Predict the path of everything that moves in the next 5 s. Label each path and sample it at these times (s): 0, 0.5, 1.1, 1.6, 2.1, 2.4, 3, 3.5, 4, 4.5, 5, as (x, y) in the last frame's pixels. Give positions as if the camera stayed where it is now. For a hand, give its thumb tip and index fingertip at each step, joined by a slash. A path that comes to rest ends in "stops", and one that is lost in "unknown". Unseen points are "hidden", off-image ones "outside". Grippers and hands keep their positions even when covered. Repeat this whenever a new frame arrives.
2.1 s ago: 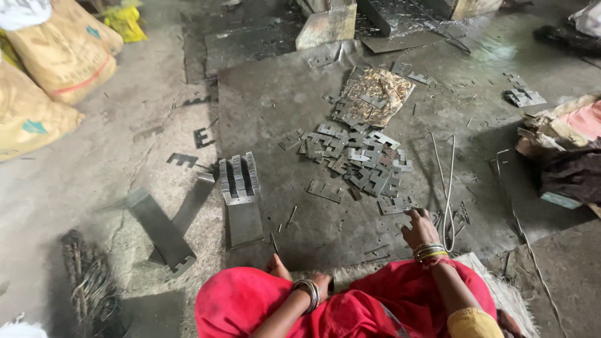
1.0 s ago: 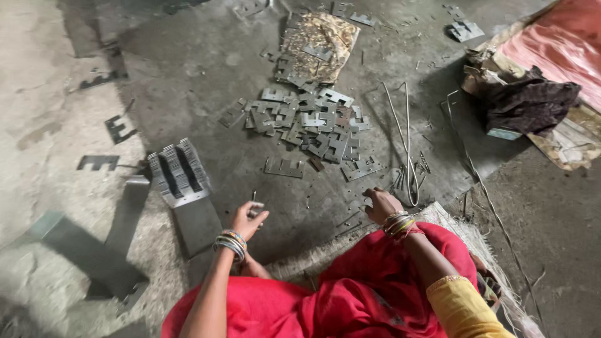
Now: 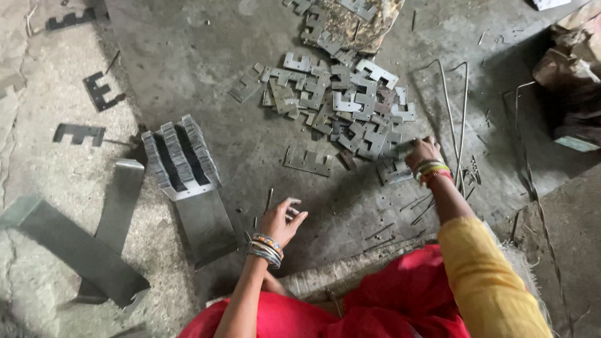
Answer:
thick dark E-shaped lamination stack: (309, 161) (321, 162) (352, 168) (367, 182) (367, 182) (358, 172) (321, 194) (331, 203) (336, 202) (343, 185) (359, 180)
grey E-shaped metal plate: (395, 169) (339, 211) (339, 211) (349, 182) (328, 214) (311, 198) (311, 200) (310, 193) (314, 201) (313, 194) (316, 195)
left hand: (305, 213)/(297, 203) (309, 219)/(300, 207) (309, 219)/(300, 207) (355, 200)/(347, 183) (337, 185)/(326, 182) (300, 198)/(291, 200) (307, 200)/(305, 205) (307, 196)/(305, 202) (310, 193)/(307, 193) (308, 191)/(306, 197) (306, 190)/(307, 195)
right hand: (407, 155)/(408, 144) (347, 181)/(352, 164) (358, 185)/(370, 180) (382, 202)/(390, 192) (383, 208)/(388, 196) (374, 199)/(374, 191) (339, 222)/(341, 207) (331, 216)/(336, 203) (334, 209)/(337, 202) (346, 213)/(348, 207) (352, 209)/(353, 197)

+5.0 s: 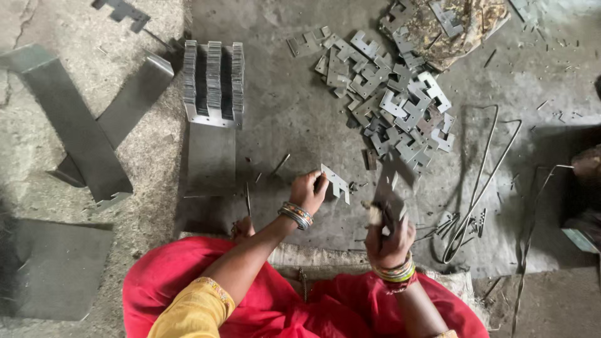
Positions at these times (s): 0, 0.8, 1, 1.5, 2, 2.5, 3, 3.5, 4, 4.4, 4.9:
thick dark E-shaped lamination stack: (392, 188) (350, 186) (362, 191) (342, 188) (352, 180) (373, 185) (371, 184) (371, 184) (369, 186) (367, 187) (364, 183)
grey E-shaped metal plate: (335, 183) (333, 180) (338, 185) (331, 180) (331, 187) (326, 201) (326, 201) (326, 201) (326, 201) (326, 201) hidden
yellowish E-shaped metal plate: hidden hidden hidden hidden (360, 110) (360, 110) (359, 114) (340, 123) (308, 162) (295, 165) (319, 169)
left hand: (326, 174)/(323, 179) (324, 171)/(318, 179) (323, 169)/(318, 176) (318, 169)/(313, 172) (315, 170)/(309, 175) (315, 171)/(302, 165) (366, 138)/(365, 119) (335, 135)/(334, 126) (294, 172)/(295, 159) (288, 186)/(286, 175) (325, 166)/(318, 169)
right hand: (376, 210)/(381, 200) (353, 207)/(359, 211) (361, 205)/(363, 208) (352, 205)/(356, 206) (365, 201)/(366, 200) (379, 210)/(382, 207) (374, 212)/(381, 207) (371, 210)/(376, 206) (373, 211)/(375, 207) (373, 212)/(374, 207) (366, 210)/(370, 206)

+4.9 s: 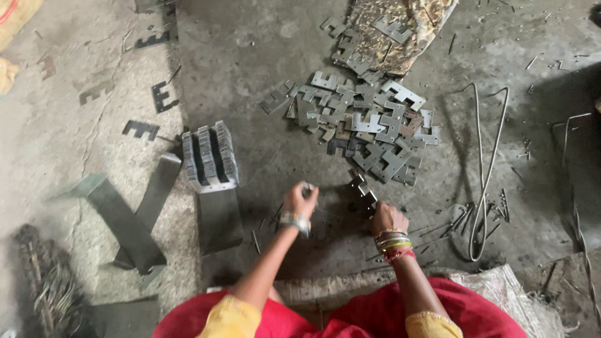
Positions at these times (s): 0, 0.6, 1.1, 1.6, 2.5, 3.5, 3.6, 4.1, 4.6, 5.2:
thick dark E-shaped lamination stack: (363, 191) (362, 194) (359, 190) (361, 190) (363, 189) (352, 186) (342, 184) (319, 188) (323, 205) (318, 183)
yellowish E-shaped metal plate: (306, 192) (313, 227) (313, 227) (313, 227) hidden hidden hidden hidden hidden hidden
silver-grey E-shaped metal plate: (306, 110) (306, 113) (307, 172) (319, 196) (315, 207) (299, 192) (298, 191) (297, 194) (303, 193) (303, 187)
left hand: (316, 188)/(312, 192) (311, 132)/(310, 126) (286, 176)/(287, 173) (305, 215)/(302, 196) (309, 218)/(298, 210) (298, 195)/(293, 199) (296, 193)/(292, 202) (293, 192)/(292, 202) (297, 194)/(296, 203) (298, 193)/(299, 201)
right hand: (373, 216)/(378, 211) (371, 218)/(375, 212) (370, 213)/(373, 209) (373, 214)/(374, 209) (373, 211)/(376, 205) (362, 207)/(363, 199) (349, 208)/(356, 201) (326, 213)/(332, 195) (323, 212)/(321, 201) (324, 213)/(321, 195)

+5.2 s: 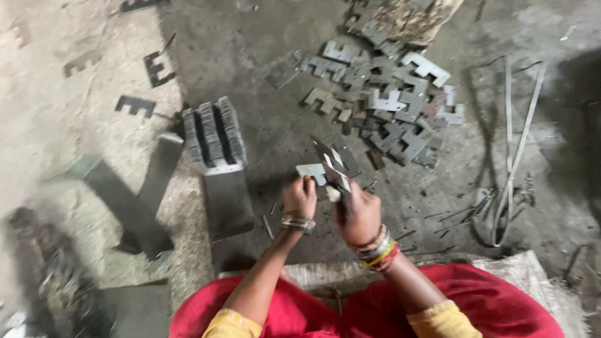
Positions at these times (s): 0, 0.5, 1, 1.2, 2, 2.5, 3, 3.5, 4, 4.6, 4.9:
thick dark E-shaped lamination stack: (332, 169) (320, 179) (331, 159) (356, 158) (350, 132) (358, 137) (363, 163) (394, 173) (420, 186) (407, 185) (395, 191)
silver-grey E-shaped metal plate: (312, 174) (322, 173) (313, 172) (312, 171) (306, 176) (309, 176) (314, 178) (301, 170) (305, 162) (321, 222) (321, 222)
left hand: (307, 179)/(308, 187) (311, 178)/(309, 188) (312, 174)/(311, 183) (313, 173)/(312, 183) (319, 170)/(319, 179) (321, 170)/(321, 180) (324, 171)/(323, 178) (319, 162)/(317, 170) (303, 167)/(304, 172) (314, 171)/(305, 166) (328, 147)/(329, 143)
right hand: (337, 201)/(334, 183) (333, 210)/(337, 192) (342, 190)/(342, 173) (345, 196)/(352, 194) (367, 173)/(370, 165) (366, 172)/(365, 164) (372, 196)/(370, 187) (414, 202)/(413, 197) (427, 205)/(430, 205) (422, 210)/(424, 208) (404, 213)/(413, 211)

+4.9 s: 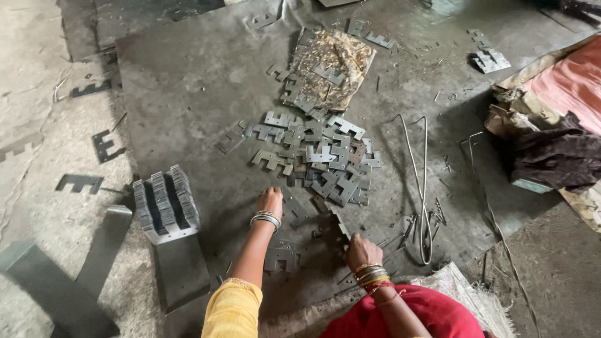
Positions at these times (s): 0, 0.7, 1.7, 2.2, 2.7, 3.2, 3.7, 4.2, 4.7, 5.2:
thick dark E-shaped lamination stack: (338, 228) (320, 222) (324, 221) (313, 223) (320, 207) (310, 222) (314, 209) (306, 220) (322, 212) (322, 218)
dull grey E-shaped metal plate: (296, 210) (307, 226) (303, 223) (310, 223) (300, 224) (305, 224) stops
left hand: (276, 196)/(276, 192) (300, 218)/(297, 218) (301, 221)/(296, 222) (300, 221)/(296, 224) (294, 222)/(290, 230) (299, 223)/(294, 226) (298, 222)/(296, 228) (298, 223)/(293, 228) (302, 222)/(295, 222) (302, 224)/(298, 228)
right hand: (348, 247)/(356, 243) (331, 243)/(333, 238) (332, 245)/(329, 231) (329, 243)/(329, 238) (332, 241)/(329, 227) (329, 244)/(329, 237) (329, 239)/(328, 230) (327, 243)/(326, 239) (334, 234)/(334, 228) (331, 236)/(330, 226)

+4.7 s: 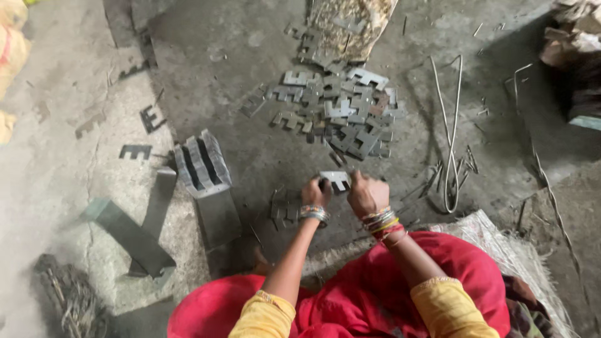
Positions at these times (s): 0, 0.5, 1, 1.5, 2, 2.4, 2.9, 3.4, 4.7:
thick dark E-shaped lamination stack: (340, 164) (340, 170) (349, 182) (369, 164) (362, 167) (360, 166) (358, 166) (362, 167) (333, 180)
dull grey E-shaped metal plate: (335, 180) (331, 180) (330, 180) (304, 207) (304, 207) (304, 207) (304, 207) (304, 207) hidden
pale bluish E-shaped metal plate: (339, 109) (339, 109) (339, 109) (339, 109) (341, 99) (342, 103) (315, 149) (320, 164) (341, 184)
left hand: (327, 176)/(321, 177) (326, 179)/(324, 183) (322, 178)/(318, 181) (276, 192)/(267, 193) (329, 116)/(331, 104) (331, 130)/(325, 104) (314, 160)/(305, 153) (308, 170)/(299, 158) (324, 181)/(319, 187)
right hand: (352, 184)/(353, 180) (349, 187)/(348, 177) (357, 191)/(358, 190) (379, 178)/(378, 176) (372, 183)/(374, 183) (368, 181)/(371, 183) (369, 185)/(371, 186) (369, 190)/(372, 184) (354, 203)/(352, 188)

